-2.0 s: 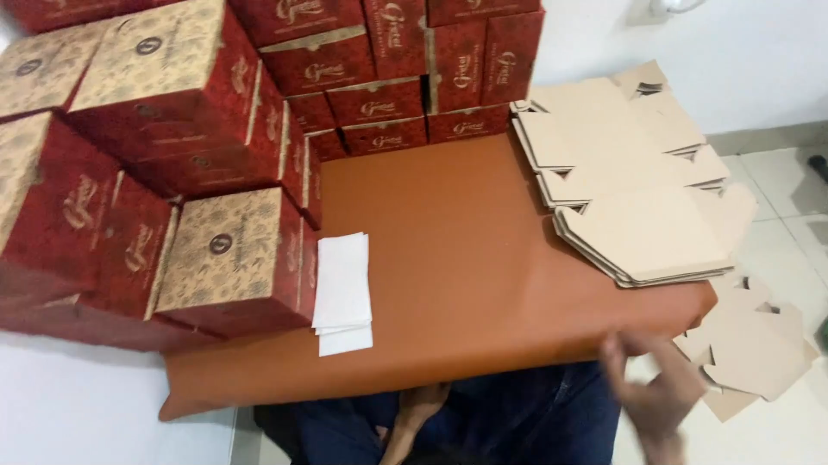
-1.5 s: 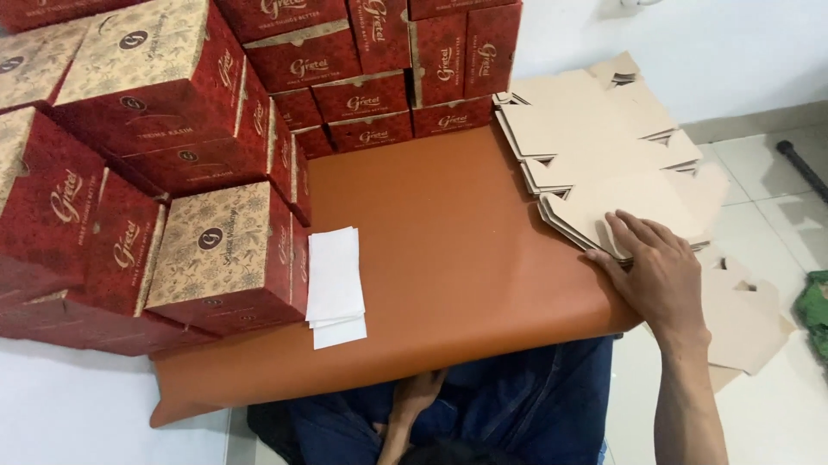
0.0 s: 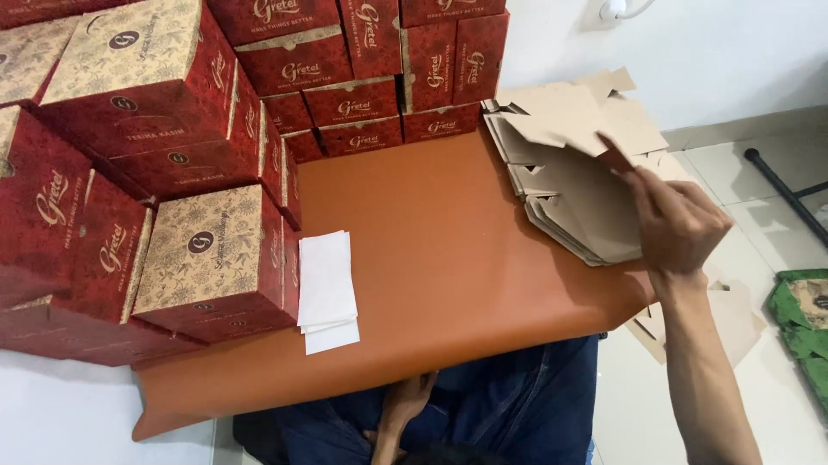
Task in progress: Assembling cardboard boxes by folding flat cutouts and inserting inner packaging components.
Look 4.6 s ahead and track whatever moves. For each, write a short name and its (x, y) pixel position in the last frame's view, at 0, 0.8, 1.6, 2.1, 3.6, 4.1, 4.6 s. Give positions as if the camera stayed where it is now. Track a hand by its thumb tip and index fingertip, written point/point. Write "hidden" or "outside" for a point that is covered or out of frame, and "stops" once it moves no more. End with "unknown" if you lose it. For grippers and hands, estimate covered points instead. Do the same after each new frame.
die-cut cardboard box blank with red printed side: (589, 161) (498, 236) (433, 245) (438, 242) (426, 218) (427, 222) (430, 229)
left hand: (436, 370)/(429, 367) (436, 374)/(429, 371) (431, 376)/(425, 362) (403, 407)/(410, 391) (434, 338)/(427, 302) (428, 331)/(403, 286) (398, 331)/(351, 297)
right hand: (630, 170)/(637, 174) (502, 358)/(512, 342) (382, 354)/(388, 334) (495, 311)/(498, 289) (471, 330)/(461, 287) (467, 328)/(467, 273) (467, 323)/(453, 285)

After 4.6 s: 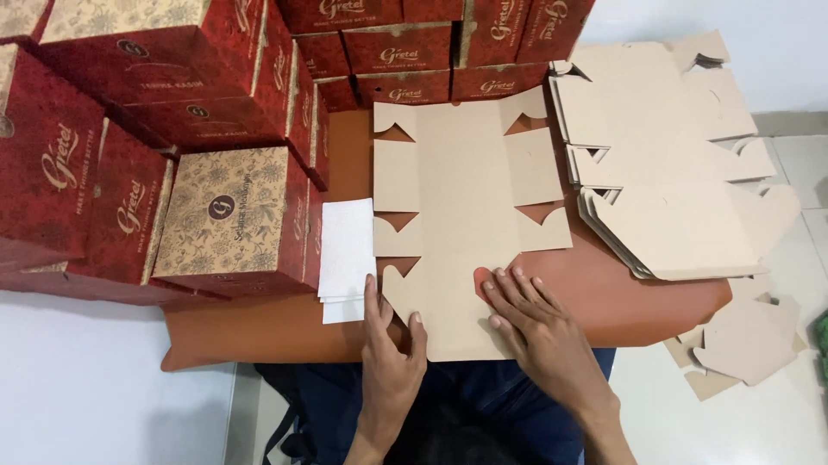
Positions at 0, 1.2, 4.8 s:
left hand: (419, 319)/(374, 276) (417, 318)/(404, 286) unknown
right hand: (492, 322)/(483, 280) (518, 335)/(535, 282) unknown

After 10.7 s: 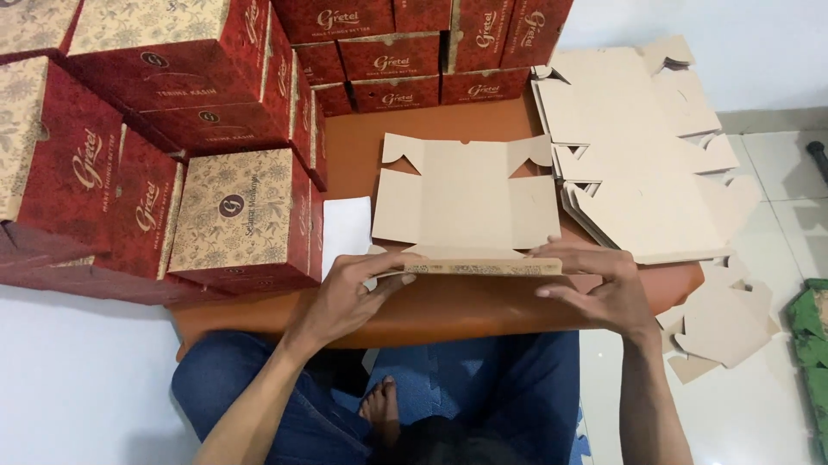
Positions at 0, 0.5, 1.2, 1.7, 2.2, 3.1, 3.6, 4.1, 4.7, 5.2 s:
left hand: (410, 282)/(431, 267) (408, 266)/(360, 187) (416, 261)/(419, 240) (424, 261)/(419, 235) (435, 267)/(425, 232) (436, 267)/(427, 230) (436, 269)/(426, 232) (436, 272)/(403, 214) (427, 271)/(416, 245) (394, 257)/(392, 239)
right hand: (531, 288)/(533, 269) (530, 211)/(551, 198) (477, 233)/(488, 203) (471, 246)/(489, 203) (476, 242)/(492, 195) (483, 234)/(501, 189) (506, 235)/(503, 204) (497, 224)/(492, 148) (513, 221)/(507, 187) (508, 264)/(478, 259)

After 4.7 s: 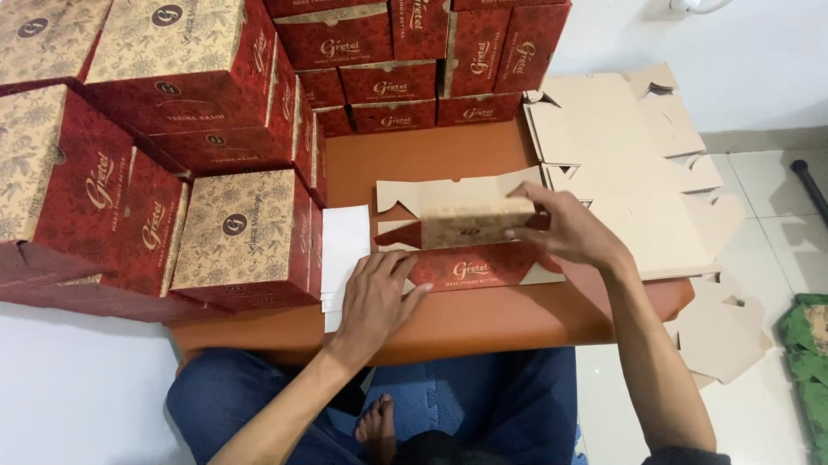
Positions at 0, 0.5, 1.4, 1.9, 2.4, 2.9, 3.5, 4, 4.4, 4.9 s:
die-cut cardboard box blank with red printed side: (466, 235) (462, 252) (467, 249) (469, 247) (523, 278) (515, 306) (495, 291) (474, 270) (471, 245) (463, 238)
left hand: (425, 287)/(414, 262) (393, 274)/(391, 256) (437, 303)/(438, 267) (437, 305)/(442, 262) (464, 344)/(456, 288) (477, 363)/(463, 292) (432, 305)/(446, 282) (416, 278)/(428, 260) (421, 292)/(428, 262) (403, 269)/(402, 244)
right hand: (509, 238)/(502, 206) (504, 281)/(475, 276) (453, 222)/(457, 178) (464, 184)/(470, 173) (566, 223)/(540, 199) (581, 286)/(564, 274) (536, 343)/(529, 315) (484, 356)/(494, 313) (472, 321)/(483, 290) (484, 254)/(486, 230)

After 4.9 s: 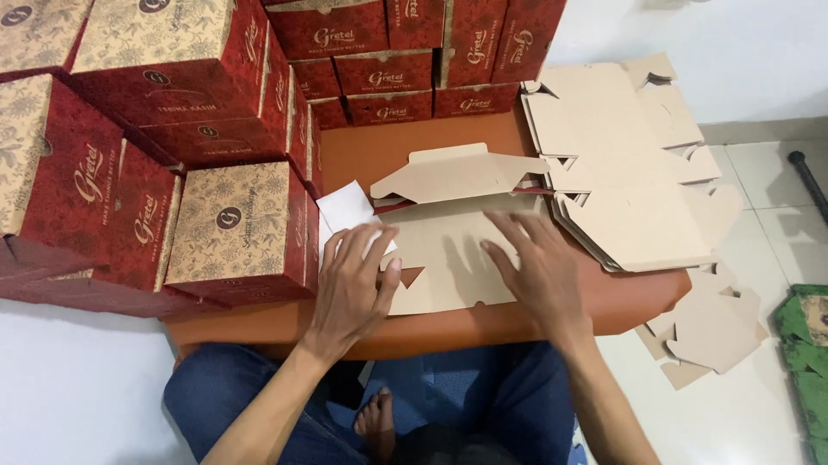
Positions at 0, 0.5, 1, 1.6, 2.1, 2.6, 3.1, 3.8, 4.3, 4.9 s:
die-cut cardboard box blank with red printed side: (459, 230) (458, 229) (456, 222) (459, 219) (458, 218) (461, 213) (462, 214) (458, 216) (460, 219) (452, 207)
left hand: (400, 262)/(398, 237) (395, 262)/(369, 229) (428, 294)/(418, 255) (436, 303)/(446, 274) (429, 291)/(413, 253) (447, 304)/(441, 258) (456, 317)/(454, 285) (409, 299)/(425, 266) (444, 310)/(442, 265) (425, 273)/(437, 251)
right hand: (481, 246)/(483, 223) (460, 238)/(457, 216) (492, 242)/(487, 217) (506, 282)/(508, 251) (477, 293)/(474, 281) (477, 292)/(474, 281) (475, 293)/(474, 282) (537, 283)/(532, 256) (466, 317)/(473, 254) (485, 260)/(491, 243)

